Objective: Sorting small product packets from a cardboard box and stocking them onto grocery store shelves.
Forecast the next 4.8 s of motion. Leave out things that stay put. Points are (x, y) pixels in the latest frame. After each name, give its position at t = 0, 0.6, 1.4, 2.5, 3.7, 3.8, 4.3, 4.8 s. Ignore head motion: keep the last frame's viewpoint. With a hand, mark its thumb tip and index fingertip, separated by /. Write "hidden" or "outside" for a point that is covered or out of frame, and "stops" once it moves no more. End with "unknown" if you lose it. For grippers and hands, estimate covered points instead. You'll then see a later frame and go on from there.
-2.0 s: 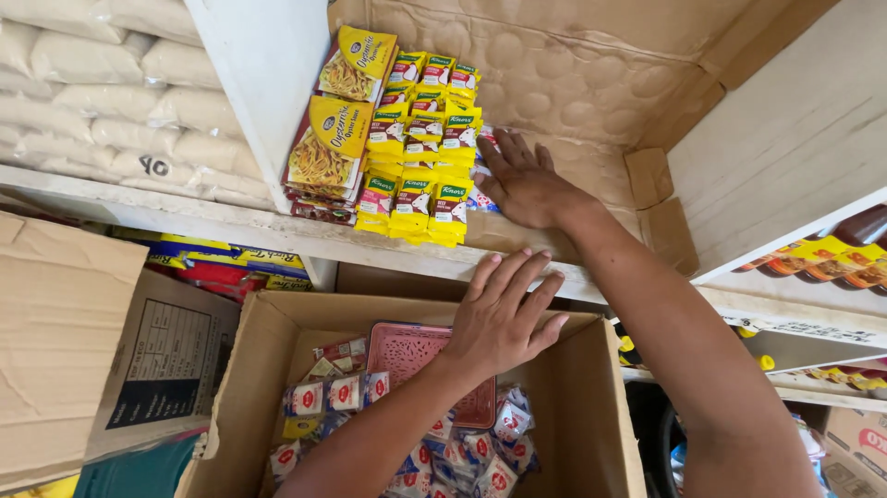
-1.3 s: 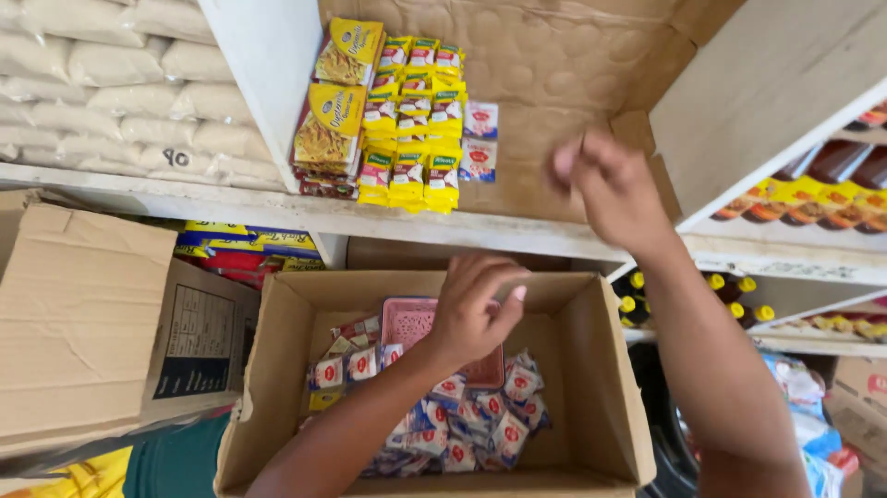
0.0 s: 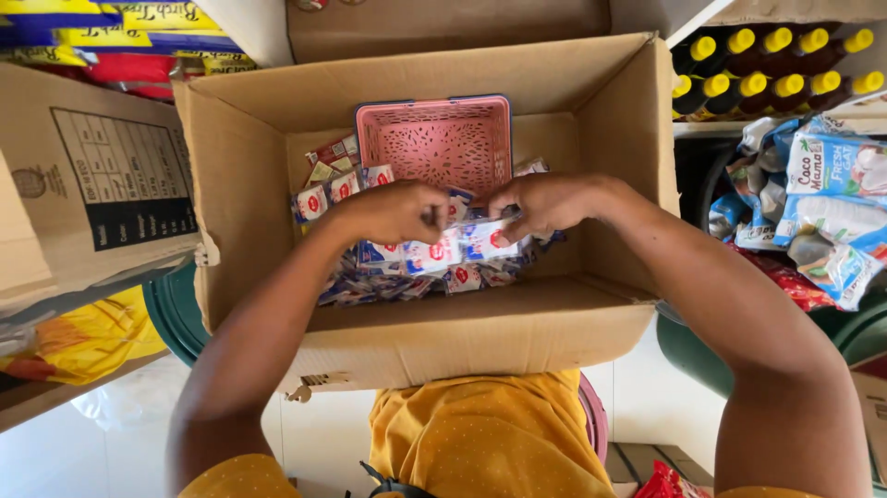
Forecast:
white and blue seasoning sachet pair: (462, 245) (478, 236) (478, 236) (506, 119) outside outside outside outside
left hand: (438, 244)/(438, 232) (458, 247)/(444, 242) (458, 233)/(467, 230) (508, 148)/(519, 137) outside outside outside outside
right hand: (502, 247)/(497, 228) (492, 233)/(489, 231) (487, 220)/(482, 216) (536, 39)/(532, 55) outside outside outside outside

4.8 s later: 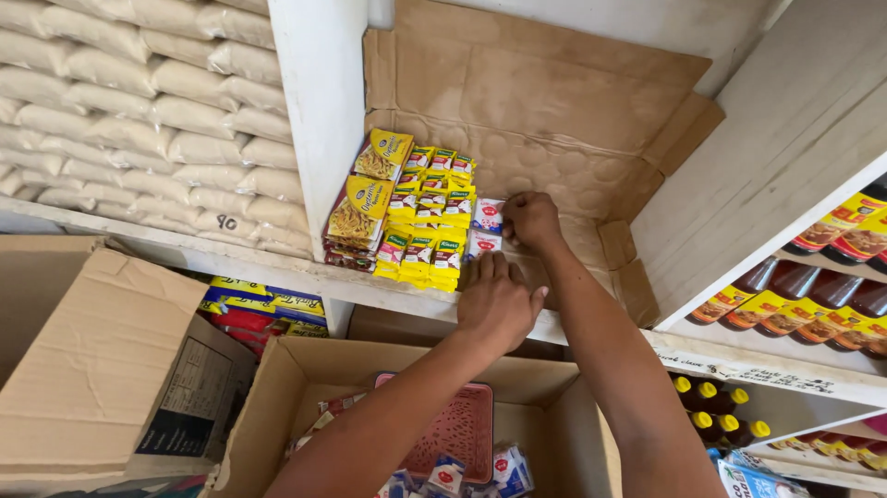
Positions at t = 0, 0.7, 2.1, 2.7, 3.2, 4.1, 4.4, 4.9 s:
white and blue seasoning sachet pair: (486, 230) (485, 230) (493, 259) stops
white and blue seasoning sachet pair: hidden hidden hidden (472, 477) (474, 491) (499, 468) (501, 456) (529, 427)
left hand: (545, 291)/(509, 273) (548, 293)/(507, 269) (506, 441)/(497, 429) (463, 476)/(450, 458) (476, 465)/(468, 458) (489, 455)/(503, 435) (484, 444)/(490, 438) (500, 454)/(497, 451)
right hand: (503, 207)/(502, 213) (508, 209)/(508, 206) (517, 436)/(523, 439) (503, 470)/(495, 471) outside (510, 462)/(499, 451) (533, 466)/(527, 455) (554, 383)/(546, 378)

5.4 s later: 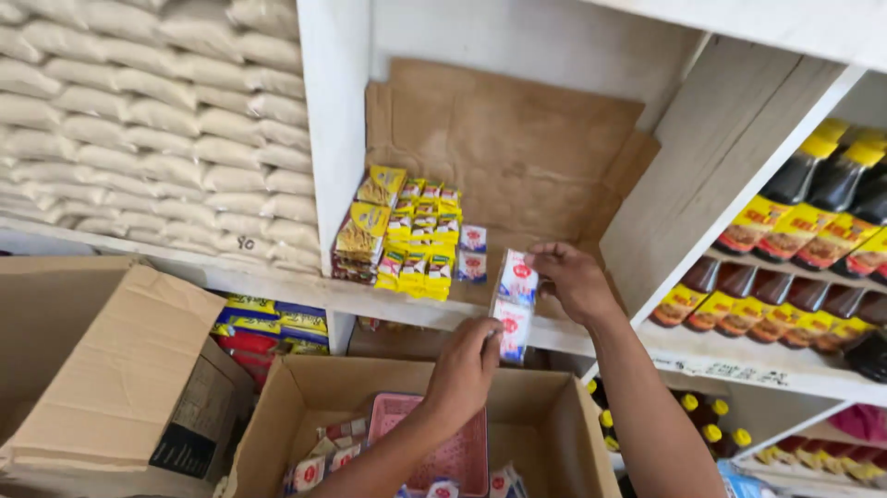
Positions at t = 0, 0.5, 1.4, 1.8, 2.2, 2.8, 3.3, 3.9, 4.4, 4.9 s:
white and blue seasoning sachet pair: (514, 304) (496, 239) (470, 242) (472, 242) (472, 246) (470, 245) (471, 247) (470, 247) (471, 247) (476, 251)
left hand: (499, 341)/(497, 328) (505, 284)/(498, 270) (525, 290)/(494, 271) (529, 293)/(496, 279) (530, 295)/(499, 282) (530, 297)/(500, 285) (531, 300)/(505, 286) (531, 301)/(509, 286) (529, 299)/(509, 287) (529, 318)/(524, 301)
right hand: (532, 260)/(532, 253) (499, 204)/(498, 202) (484, 225)/(486, 223) (486, 224)/(486, 224) (490, 226)/(490, 234) (488, 226)/(490, 239) (490, 225)/(492, 243) (487, 227)/(491, 242) (473, 222)/(492, 224) (504, 215)/(511, 222)

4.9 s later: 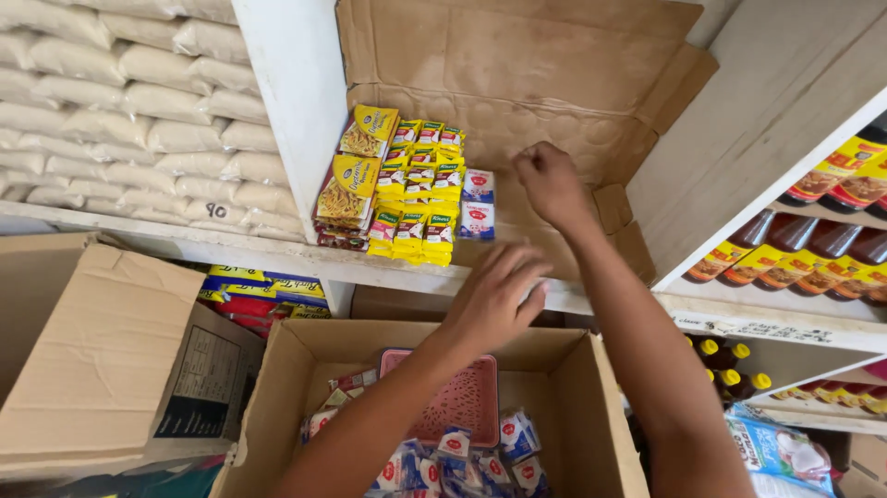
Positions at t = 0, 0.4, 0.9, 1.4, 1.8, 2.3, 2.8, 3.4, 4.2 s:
white and blue seasoning sachet pair: hidden hidden (474, 455) (478, 431) (491, 413) (466, 445) (466, 471) (465, 474) (468, 467)
left hand: (541, 288)/(535, 268) (501, 406)/(494, 400) (461, 440)/(456, 438) (475, 425)/(479, 398) (463, 387)/(471, 372) (464, 441)/(459, 436) (466, 480)/(463, 476) (464, 464)/(448, 467) (457, 470)/(457, 469)
right hand: (512, 164)/(520, 173) (522, 394)/(521, 390) (491, 456)/(488, 450) (481, 444)/(489, 445) (487, 412)/(482, 400) (501, 453)/(488, 449) (482, 476)/(482, 475) stops

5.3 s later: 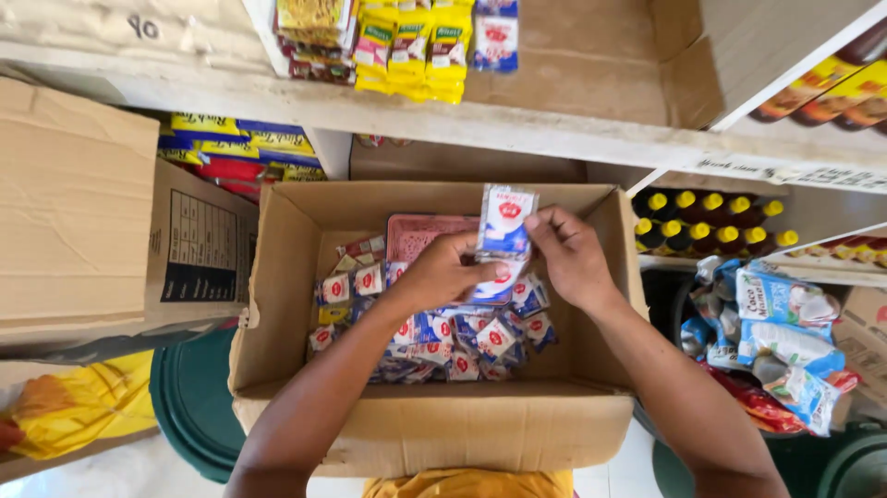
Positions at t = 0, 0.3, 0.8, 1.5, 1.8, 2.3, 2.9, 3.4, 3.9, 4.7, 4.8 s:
white and blue seasoning sachet pair: (502, 246) (536, 209) outside outside outside outside outside outside (491, 1) stops
left hand: (501, 266)/(512, 252) (537, 252)/(542, 236) (562, 83)/(543, 38) (548, 71)/(527, 30) (550, 73)/(522, 35) (549, 73)/(528, 46) (554, 67)/(528, 41) (556, 63)/(519, 34) (556, 75)/(536, 79) (528, 209)/(527, 194) (517, 224)/(508, 217)
right hand: (526, 227)/(520, 236) (544, 181)/(537, 195) outside outside outside outside outside outside outside (545, 121)/(536, 127) (532, 206)/(529, 209)

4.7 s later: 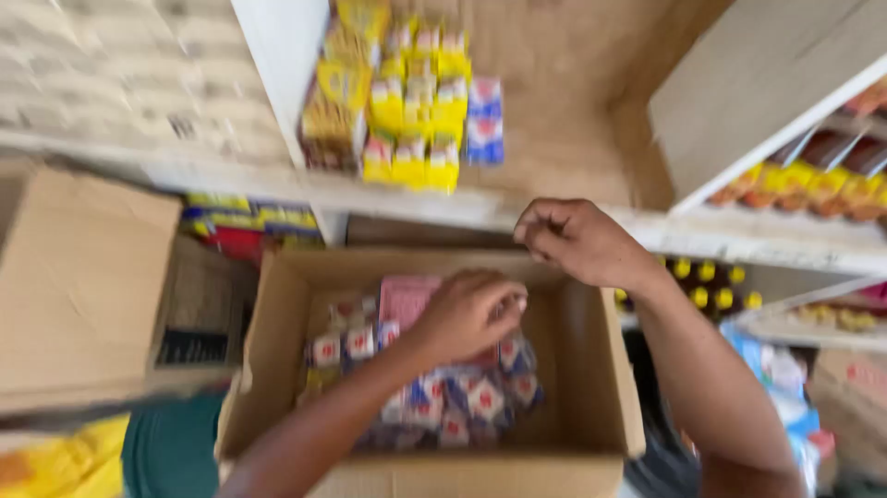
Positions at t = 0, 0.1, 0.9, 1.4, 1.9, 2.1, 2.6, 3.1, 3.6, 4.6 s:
white and blue seasoning sachet pair: hidden hidden (484, 396) (463, 395) (470, 399) (470, 400) (465, 396) (462, 396) (455, 354) (517, 244)
left hand: (522, 307)/(520, 291) (510, 316)/(502, 309) (477, 392)/(475, 382) (460, 393)/(460, 381) (462, 399)/(457, 394) (467, 395)/(458, 395) (464, 390)/(444, 394) (445, 405)/(438, 396) (460, 369)/(456, 363) (507, 288)/(513, 276)
right hand: (533, 225)/(526, 229) (525, 299)/(522, 299) (510, 386)/(486, 378) (481, 390)/(474, 384) (481, 398)/(479, 396) (479, 394)/(479, 395) (476, 390)/(474, 392) (477, 389)/(473, 390) (477, 365)/(473, 359) (547, 209)/(539, 216)

